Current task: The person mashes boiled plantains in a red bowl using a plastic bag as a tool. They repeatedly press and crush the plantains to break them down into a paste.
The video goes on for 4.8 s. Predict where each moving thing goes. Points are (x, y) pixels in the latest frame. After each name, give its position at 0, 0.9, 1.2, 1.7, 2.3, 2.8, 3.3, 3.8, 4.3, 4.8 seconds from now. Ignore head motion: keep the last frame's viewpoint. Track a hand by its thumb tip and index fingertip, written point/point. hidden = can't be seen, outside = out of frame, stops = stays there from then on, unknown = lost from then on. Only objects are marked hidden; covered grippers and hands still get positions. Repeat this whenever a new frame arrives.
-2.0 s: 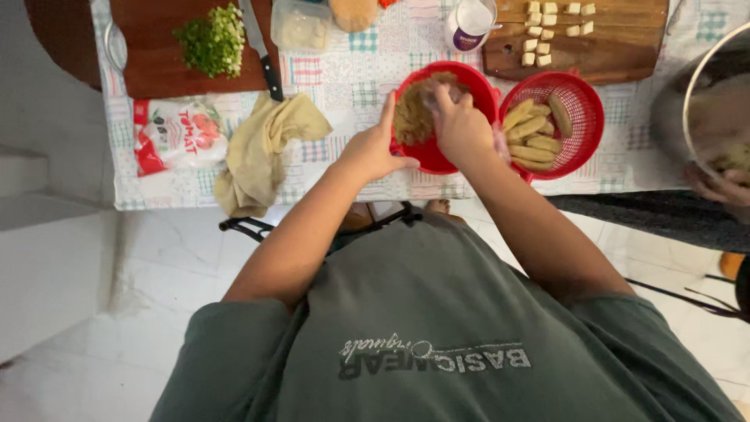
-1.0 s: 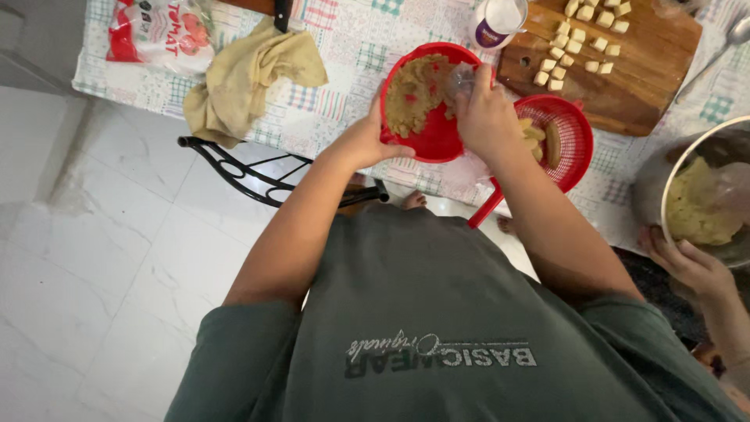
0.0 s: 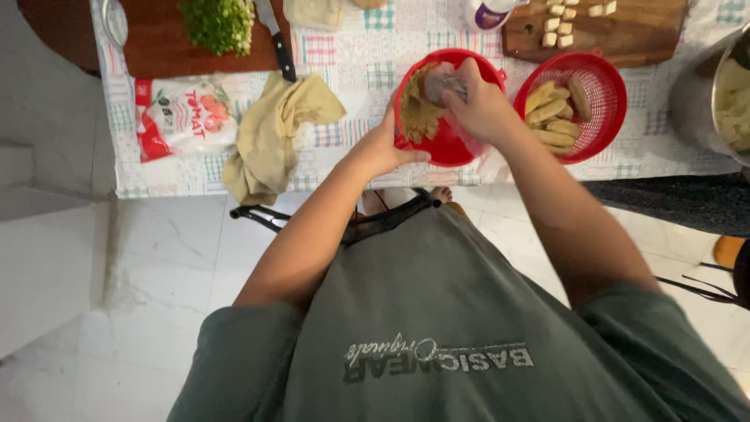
red plastic bowl with handle: (449, 108) (447, 115) (452, 118) (436, 129) (436, 129) (436, 129) (436, 129) (435, 111) (450, 111) (454, 116)
masher wrapped in clear plastic bag: (448, 89) (442, 97) (438, 102) (441, 108) (426, 95) (426, 105) (455, 97) (465, 113) (455, 96) (470, 96)
left hand: (428, 161)/(397, 85) (420, 163)/(400, 87) (420, 164)/(401, 88) (434, 386)/(487, 354) outside outside (380, 171)/(358, 93) (413, 169)/(371, 115) (424, 178)/(391, 127) (419, 171)/(395, 114)
right hand: (447, 96)/(461, 76) (445, 98)/(461, 84) (432, 101)/(442, 78) (436, 114)/(446, 93) (426, 99)/(441, 70) (425, 109)/(439, 86) (453, 103)/(469, 85) (466, 135)/(485, 108) (453, 116)/(471, 86) (464, 114)/(488, 86)

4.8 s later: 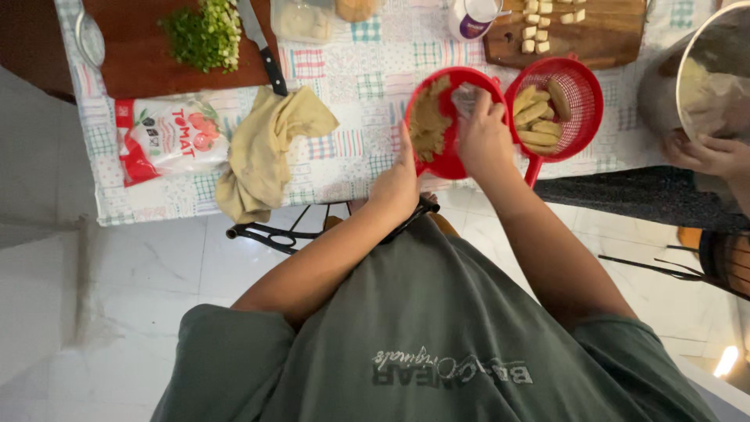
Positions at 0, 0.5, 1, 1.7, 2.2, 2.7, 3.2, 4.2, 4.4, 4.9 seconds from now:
red plastic bowl with handle: (456, 123) (456, 118) (448, 120) (444, 114) (444, 117) (444, 116) (445, 124) (430, 113) (425, 111) (422, 115)
masher wrapped in clear plastic bag: (466, 103) (467, 92) (466, 97) (414, 110) (410, 132) (433, 107) (442, 109) (451, 133) stops
left hand: (418, 177)/(394, 122) (409, 164)/(392, 111) (382, 156)/(394, 94) (364, 138)/(389, 82) (367, 141)/(387, 86) (366, 137)/(386, 85) (368, 142)/(387, 91) (353, 138)/(369, 76) (355, 135)/(356, 120) (356, 135)/(360, 120)
right hand: (461, 120)/(484, 93) (465, 105)/(480, 84) (461, 101)/(476, 86) (414, 122)/(430, 92) (412, 149)/(417, 124) (432, 119)/(445, 101) (443, 122)/(458, 102) (518, 124)/(522, 97) (507, 124)/(513, 96) (494, 108)/(507, 94)

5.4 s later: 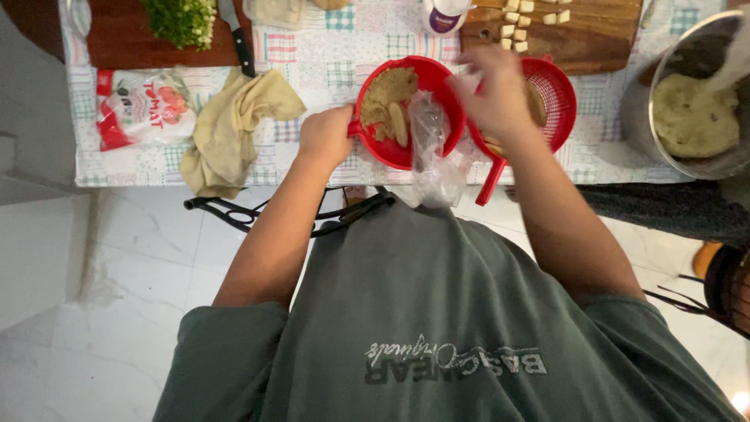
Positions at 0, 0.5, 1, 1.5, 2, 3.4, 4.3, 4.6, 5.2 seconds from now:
red plastic bowl with handle: (410, 113) (409, 113) (412, 112) (410, 99) (404, 92) (413, 104) (412, 108) (412, 112) (408, 106)
masher wrapped in clear plastic bag: (429, 138) (429, 138) (429, 138) (429, 138) (429, 138) (423, 97) (459, 116) (418, 134) (436, 116)
curved boiled plantain: hidden hidden (476, 89) (393, 135) stops
darker boiled plantain: hidden hidden hidden hidden (524, 79) (359, 103) stops
left hand: (347, 134)/(352, 118) (346, 134)/(350, 117) (350, 137)/(355, 115) (359, 136)/(356, 106) (355, 132)/(353, 102) (359, 135)/(361, 111) (356, 124)/(358, 109) stops
right hand: (456, 84)/(464, 66) (496, 116)/(494, 90) (475, 105)/(484, 92) (485, 82)/(492, 76) (512, 93)/(525, 81) (432, 121)/(455, 83) (461, 124)/(451, 99) (412, 134)/(418, 123) (430, 119)/(447, 103)

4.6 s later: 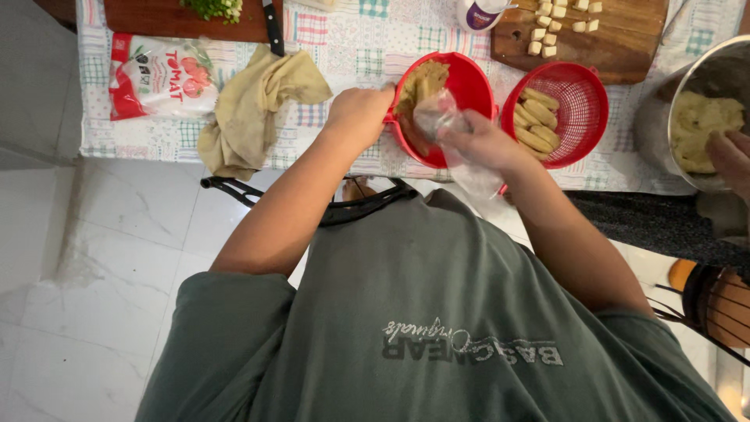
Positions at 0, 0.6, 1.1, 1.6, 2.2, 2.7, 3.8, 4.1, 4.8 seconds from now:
masher wrapped in clear plastic bag: (450, 132) (470, 116) (439, 122) (431, 118) (432, 114) (425, 101) (432, 80) (423, 93) (419, 91)
left hand: (378, 113)/(389, 98) (375, 120)/(383, 95) (377, 130)/(386, 82) (375, 128)/(383, 78) (380, 129)/(385, 79) (376, 131)/(386, 82) (383, 132)/(384, 84) (378, 129)/(383, 81) (378, 124)/(383, 82)
right hand: (442, 132)/(446, 121) (462, 118)/(478, 105) (446, 138)/(450, 99) (440, 137)/(444, 94) (432, 125)/(440, 91) (437, 120)/(441, 85) (436, 94)/(448, 59) (432, 104)/(444, 65) (423, 104)/(431, 67)

